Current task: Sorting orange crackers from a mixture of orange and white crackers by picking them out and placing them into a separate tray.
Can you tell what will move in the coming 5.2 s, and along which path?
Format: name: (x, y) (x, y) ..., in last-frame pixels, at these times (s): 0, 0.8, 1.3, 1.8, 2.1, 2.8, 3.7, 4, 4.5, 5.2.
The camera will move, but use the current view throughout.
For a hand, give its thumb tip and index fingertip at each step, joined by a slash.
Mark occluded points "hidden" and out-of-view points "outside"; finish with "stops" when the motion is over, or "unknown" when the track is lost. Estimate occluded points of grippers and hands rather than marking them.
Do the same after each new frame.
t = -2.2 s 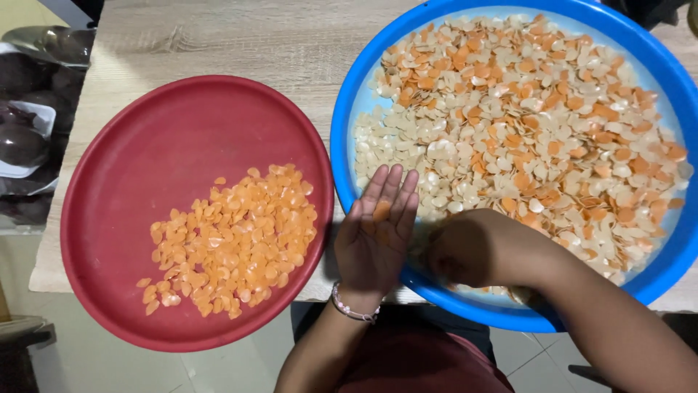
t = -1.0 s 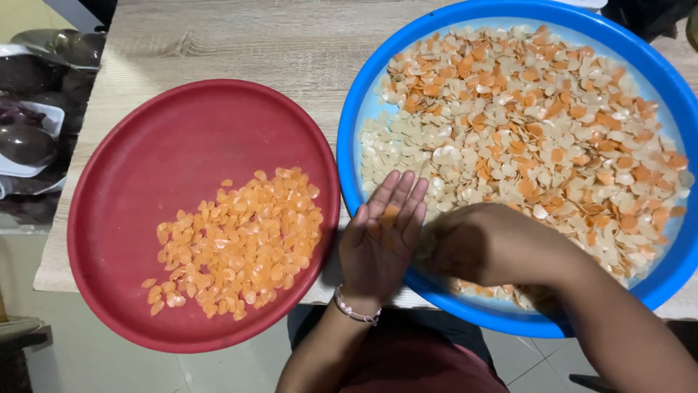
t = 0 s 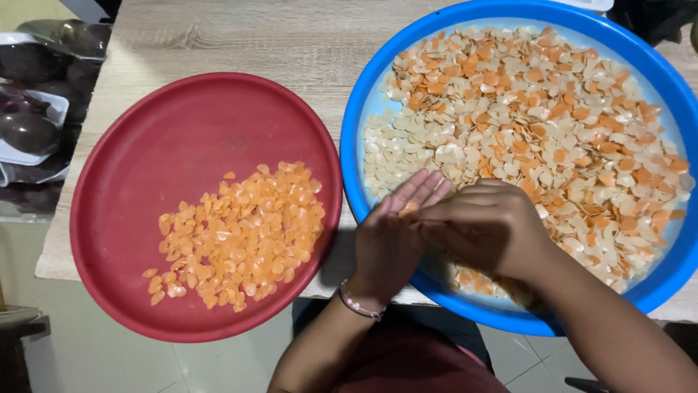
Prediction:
handful of orange crackers: (405, 213) (394, 213) (395, 216) (396, 217) (402, 220) (393, 214) (422, 202) stops
left hand: (385, 196)/(423, 169) (380, 195)/(411, 167) (382, 196)/(412, 170) (382, 197)/(413, 172) (391, 194)/(425, 172) (379, 198)/(412, 172) (414, 175)/(442, 149) (409, 179)/(438, 154) (410, 181)/(440, 156) (407, 182)/(435, 158)
right hand: (431, 229)/(417, 218) (458, 257)/(458, 266) (463, 254)/(468, 257) (468, 257)/(470, 268) (442, 226)/(428, 214) (451, 277)/(455, 281) (491, 246)/(485, 248) (490, 241)/(495, 250) (480, 217)/(471, 221) (483, 244)/(474, 239)

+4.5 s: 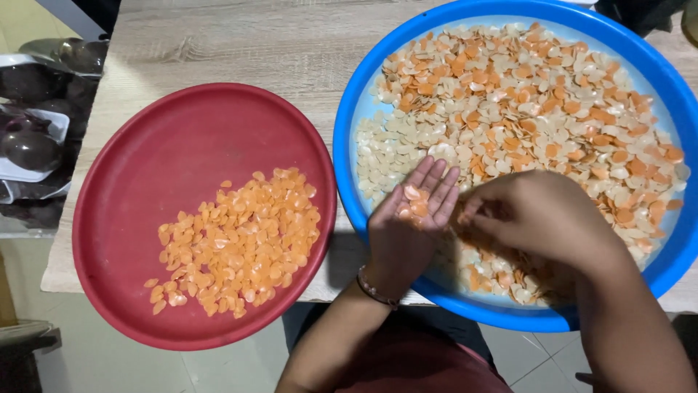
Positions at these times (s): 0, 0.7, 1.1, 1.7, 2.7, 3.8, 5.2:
left hand: (402, 182)/(431, 157) (400, 183)/(427, 159) (398, 185)/(427, 161) (404, 185)/(432, 163) (401, 188)/(433, 165) (404, 183)/(432, 164) (414, 185)/(449, 169)
right hand: (472, 216)/(464, 220) (477, 243)/(469, 238) (475, 247)/(476, 243) (459, 224)/(466, 227) (464, 244)/(466, 236) (482, 246)/(476, 248) (453, 221)/(443, 216)

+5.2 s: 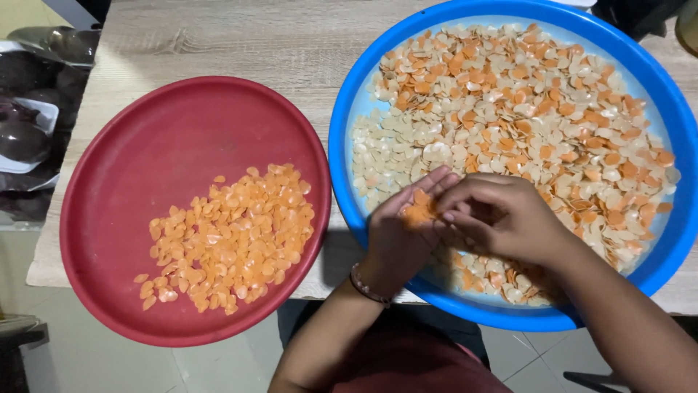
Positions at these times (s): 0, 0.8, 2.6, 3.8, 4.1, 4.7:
left hand: (410, 184)/(445, 168) (411, 184)/(444, 170) (407, 186)/(437, 169) (418, 187)/(449, 173) (406, 184)/(435, 166) (426, 192)/(442, 168)
right hand: (448, 220)/(439, 215) (456, 231)/(444, 230) (473, 261)/(473, 257) (460, 214)/(444, 196) (466, 280)/(464, 274) (467, 259)/(459, 256)

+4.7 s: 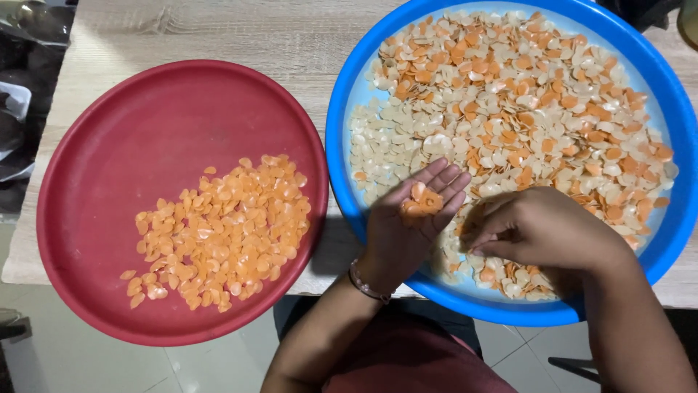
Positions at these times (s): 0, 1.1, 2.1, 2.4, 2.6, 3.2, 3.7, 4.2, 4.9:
left hand: (430, 187)/(447, 162) (411, 181)/(445, 162) (433, 186)/(455, 164) (431, 182)/(464, 172) (438, 192)/(461, 171) (425, 183)/(457, 167) (417, 180)/(444, 161) (403, 180)/(435, 158) (410, 179)/(443, 161)
right hand: (472, 256)/(463, 253) (450, 270)/(462, 258) (476, 238)/(470, 225) (468, 219)/(466, 212) (475, 221)/(470, 217) (467, 227)/(460, 218) (467, 221)/(459, 207) (448, 249)/(457, 248) (456, 219)/(441, 214)

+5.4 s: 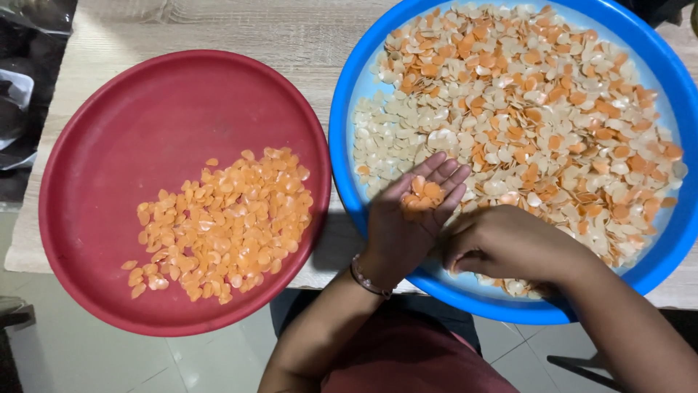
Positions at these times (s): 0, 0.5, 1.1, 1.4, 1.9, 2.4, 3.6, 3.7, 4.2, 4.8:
left hand: (414, 170)/(443, 155) (420, 172)/(454, 160) (411, 172)/(438, 154) (411, 175)/(438, 156) (412, 172)/(441, 155) (416, 177)/(438, 155) (404, 173)/(439, 155) (413, 172)/(441, 155) (429, 175)/(460, 164) (422, 177)/(448, 159)
right hand: (451, 272)/(448, 273) (463, 212)/(446, 198) (455, 250)/(452, 242) (457, 262)/(458, 263) (451, 252)/(454, 258) (441, 258)/(452, 259) (447, 258)/(456, 253) (454, 256)/(456, 254) (467, 207)/(458, 202) (490, 274)/(482, 276)

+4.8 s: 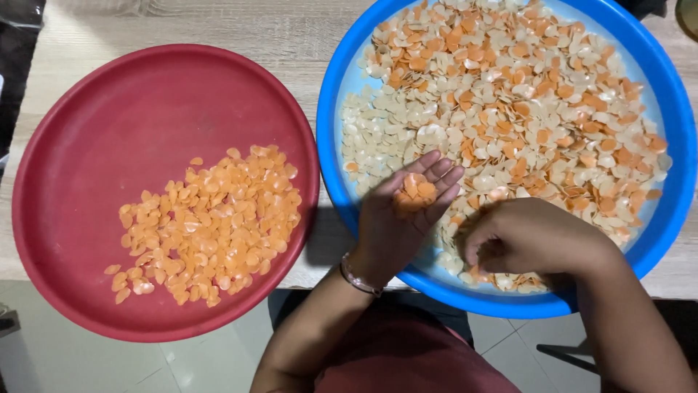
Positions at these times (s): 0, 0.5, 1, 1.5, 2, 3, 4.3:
handful of orange crackers: (414, 194) (455, 223) (446, 221) (458, 230) stops
left hand: (413, 172)/(438, 154) (477, 214)/(488, 194) (439, 197)/(467, 181) (457, 202)/(491, 193) (448, 202)/(479, 192) stops
right hand: (482, 269)/(474, 272) (494, 228)/(483, 209) (482, 256)/(479, 252) (496, 256)/(489, 248) (498, 263)/(493, 259) (511, 253)/(508, 243) (507, 243)/(513, 229)

